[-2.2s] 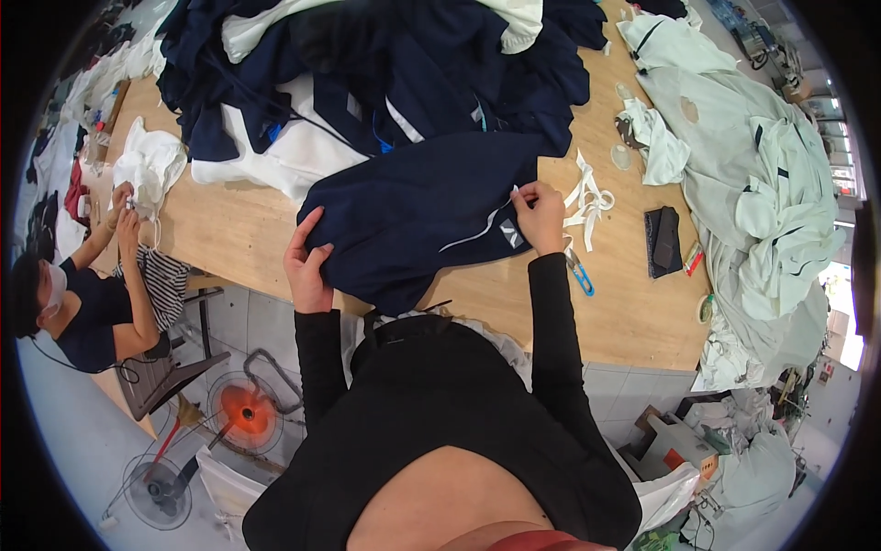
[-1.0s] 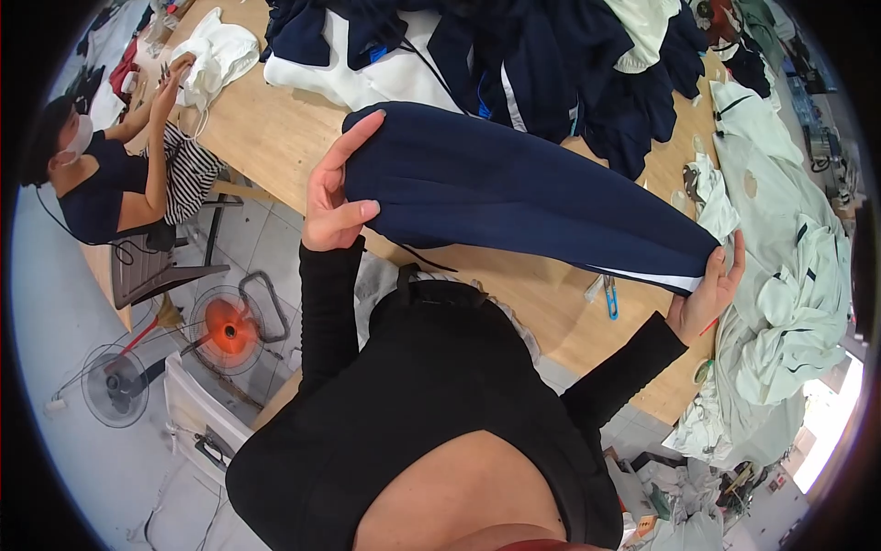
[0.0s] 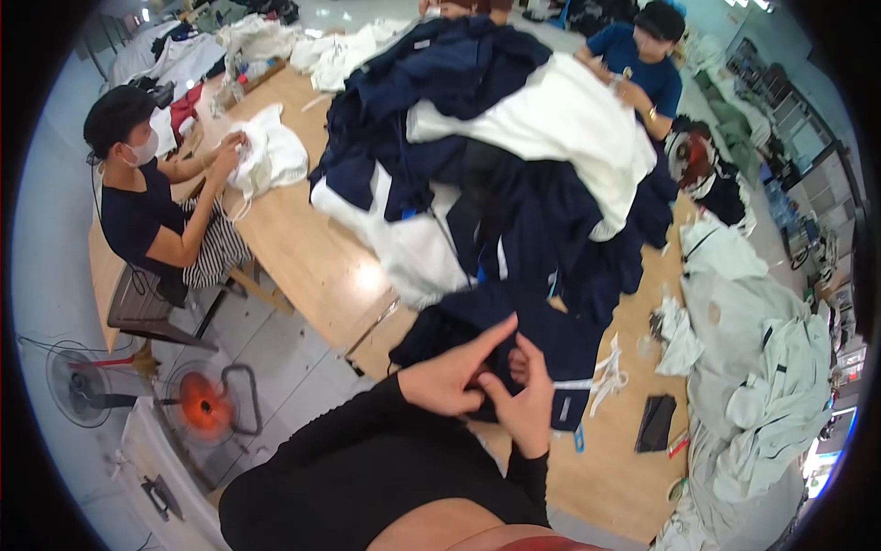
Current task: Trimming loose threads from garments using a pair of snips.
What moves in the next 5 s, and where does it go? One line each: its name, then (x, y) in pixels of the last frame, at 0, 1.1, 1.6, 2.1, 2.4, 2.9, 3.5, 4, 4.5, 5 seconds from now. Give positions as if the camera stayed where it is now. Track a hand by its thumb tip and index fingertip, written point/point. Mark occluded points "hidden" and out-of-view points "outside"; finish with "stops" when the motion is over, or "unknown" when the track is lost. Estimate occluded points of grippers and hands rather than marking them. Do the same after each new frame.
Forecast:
navy shorts with white stripes: (502, 337) (513, 359) (504, 353) (498, 357) (495, 357) (506, 354) (507, 357) (512, 352) (506, 362) (501, 362)
left hand: (482, 398)/(513, 319) (461, 348)/(460, 329) (432, 363)/(439, 353) (432, 371)/(453, 344) (430, 377)/(452, 350) (442, 367)/(468, 346) (458, 390)/(461, 383) (491, 401)/(496, 391) (478, 383)/(481, 376) (475, 383)/(480, 374)
right hand: (487, 374)/(519, 340) (552, 396)/(564, 390) (497, 376)/(505, 371) (488, 378)/(486, 363) (496, 383)/(494, 373) (469, 392)/(482, 386) (467, 414)/(480, 396) (479, 421)/(492, 385) outside/(288, 506) outside/(314, 532)

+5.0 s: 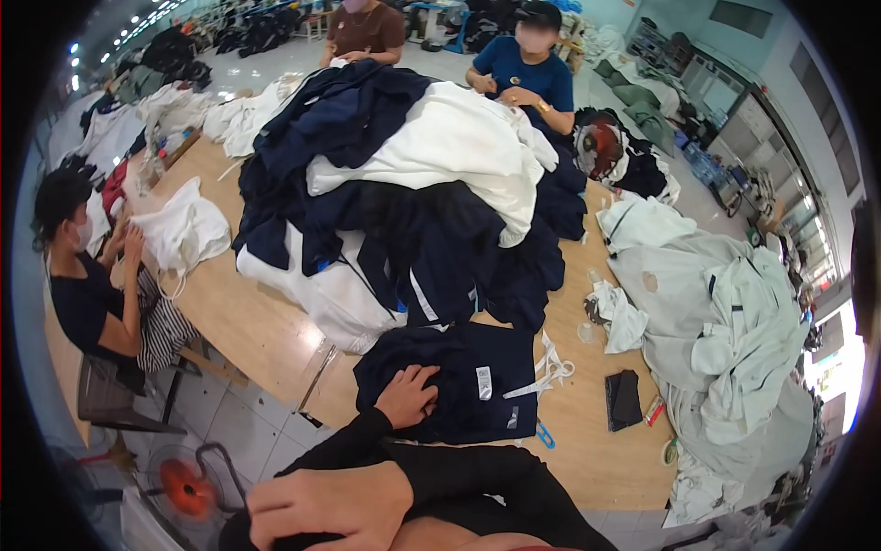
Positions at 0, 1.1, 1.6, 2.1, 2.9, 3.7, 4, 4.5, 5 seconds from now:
navy shorts with white stripes: (447, 382) (437, 379) (438, 377) (444, 379) (445, 381) (462, 377) (491, 381) (514, 389) (499, 398)
left hand: (428, 407)/(430, 397) (370, 390)/(367, 374) (383, 398)/(395, 375) (383, 386)/(380, 370) (394, 396)/(379, 385) (431, 385)/(439, 359) (442, 367)/(436, 364) (451, 382)/(448, 378) (414, 391)/(407, 387)
right hand: outside (475, 398)/(477, 395) (446, 400)/(449, 391) (506, 377)/(518, 374) (517, 389)/(519, 382) (504, 386)/(502, 360) (546, 378)/(535, 354) (585, 385)/(575, 364) (594, 382)/(580, 370)

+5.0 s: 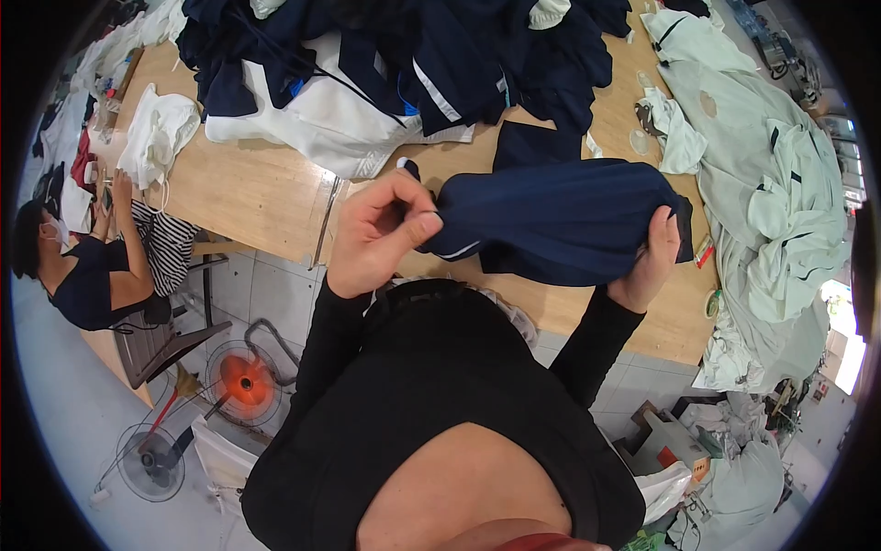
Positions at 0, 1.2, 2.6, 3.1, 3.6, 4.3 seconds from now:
navy shorts with white stripes: (548, 218) (477, 182) (827, 261) stops
blue thread snips: (597, 263) (597, 263) (582, 244) (589, 239) (600, 245) (630, 279)
left hand: (436, 222)/(426, 218) (315, 159)/(311, 147) (424, 345)/(479, 327) outside outside (295, 26)/(286, 37)
right hand: (667, 210)/(650, 191) (446, 257)/(448, 217) (565, 253)/(598, 236) (586, 245)/(607, 239) (593, 255)/(612, 251) (627, 274)/(635, 273)

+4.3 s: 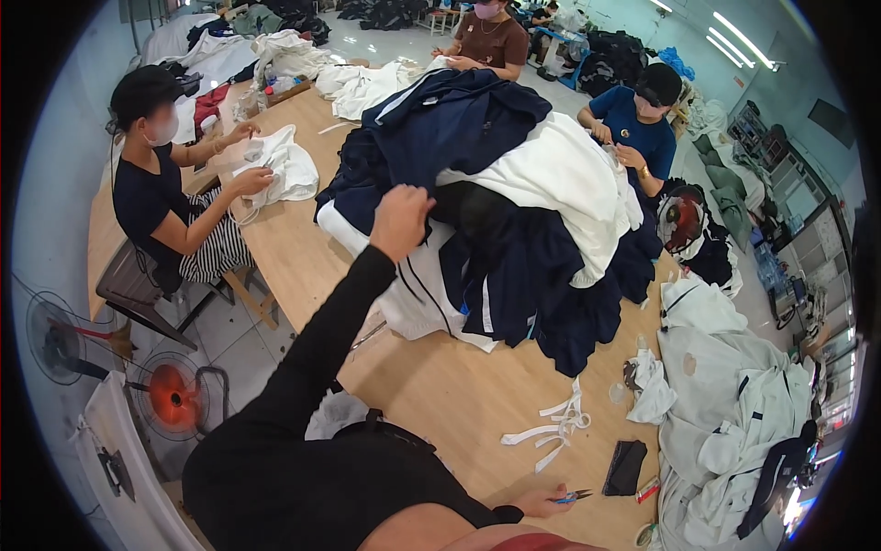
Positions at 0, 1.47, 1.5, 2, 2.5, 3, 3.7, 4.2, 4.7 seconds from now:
navy shorts with drawstring: (447, 131) (484, 406) (484, 407) (484, 406) (486, 420) (483, 428) (487, 432) (513, 408) (509, 417)
blue thread snips: (569, 497) (559, 457) stops
left hand: (432, 203)/(422, 206) (444, 407)/(471, 348) (441, 404)/(468, 344) (433, 404)/(472, 367) (427, 419)/(461, 390) (456, 407)/(461, 404) (440, 345)/(447, 334) (497, 434)/(509, 411) (447, 385)/(452, 388)
right hand: (568, 494)/(575, 496) (512, 434)/(520, 413) (526, 442)/(527, 423) (463, 415)/(464, 399) (497, 451)/(510, 446) (537, 450)/(530, 440) (602, 471)/(590, 473) (577, 444)/(561, 407) (583, 452)/(580, 451)

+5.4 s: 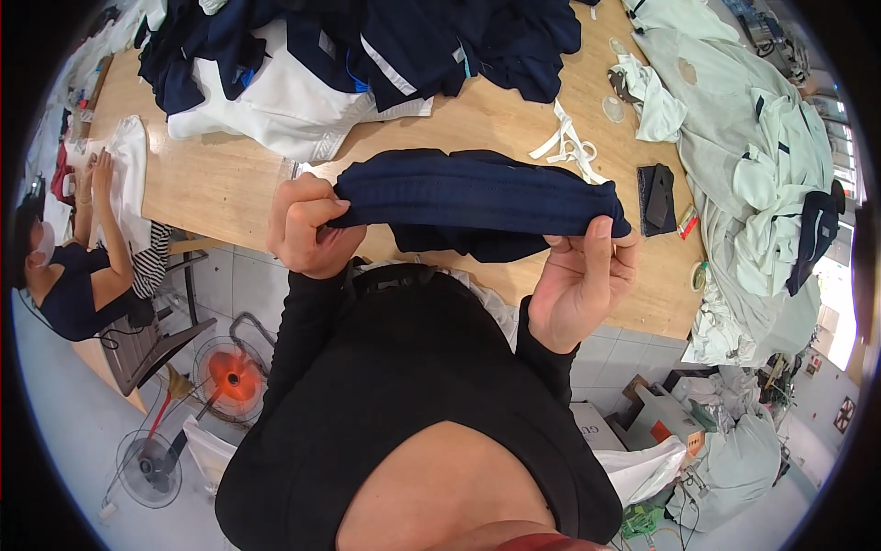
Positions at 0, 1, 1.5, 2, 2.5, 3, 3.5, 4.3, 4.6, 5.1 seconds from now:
navy shorts with drawstring: (475, 200) (475, 201) (474, 204) (450, 193) (450, 184) (426, 165) (432, 168) (431, 177) (425, 185) (409, 190)
blue thread snips: (576, 217) (576, 217) (576, 217) (576, 217) (576, 217) (579, 224) (512, 243) (561, 222) (577, 203) (572, 188)
left hand: (346, 200)/(336, 204) (352, 190)/(335, 201) (350, 206)/(339, 213) (373, 175)/(368, 157) (423, 142)/(437, 132) (435, 196)/(424, 157) (461, 223)/(434, 198) (445, 242)/(425, 214) (350, 236)/(341, 224) (340, 176)/(324, 171)
right hand: (604, 222)/(601, 236) (611, 233)/(601, 228) (624, 246)/(618, 215) (537, 204)/(530, 190) (538, 206)/(527, 201) (585, 242)/(588, 229) (494, 245)/(534, 222) (537, 214)/(569, 208) (572, 193)/(584, 193) (475, 178)/(480, 162)

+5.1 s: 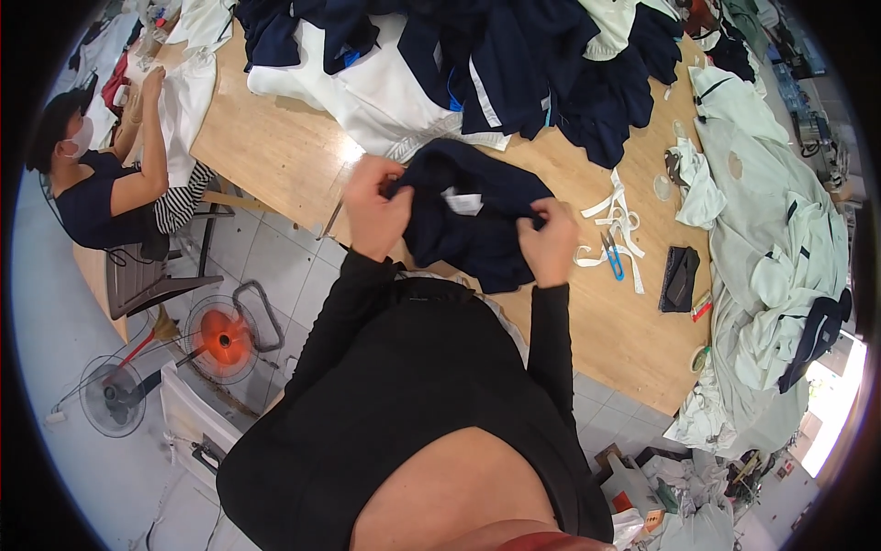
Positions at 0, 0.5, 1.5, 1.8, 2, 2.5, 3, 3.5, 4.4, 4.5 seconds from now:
navy shorts with drawstring: (471, 214) (493, 230) (498, 215) (507, 225) (494, 228) (500, 232) (506, 216) (514, 222) (525, 216) (529, 220)
left hand: (411, 182)/(398, 172) (353, 177)/(310, 206) (441, 219)/(443, 206) (412, 177)/(436, 173) (358, 161)/(379, 161) (350, 174)/(356, 185) (388, 185)/(396, 166) (427, 206)/(447, 181) (527, 264)/(540, 178) (527, 283)/(544, 191)
right hand: (529, 220)/(538, 206) (679, 286)/(711, 305) (541, 286)/(558, 278) (621, 267)/(618, 245) (649, 275)/(649, 250) (672, 296)/(673, 261) (618, 282)/(639, 252) (609, 273)/(615, 243) (547, 257)/(535, 254) (557, 250)/(547, 234)

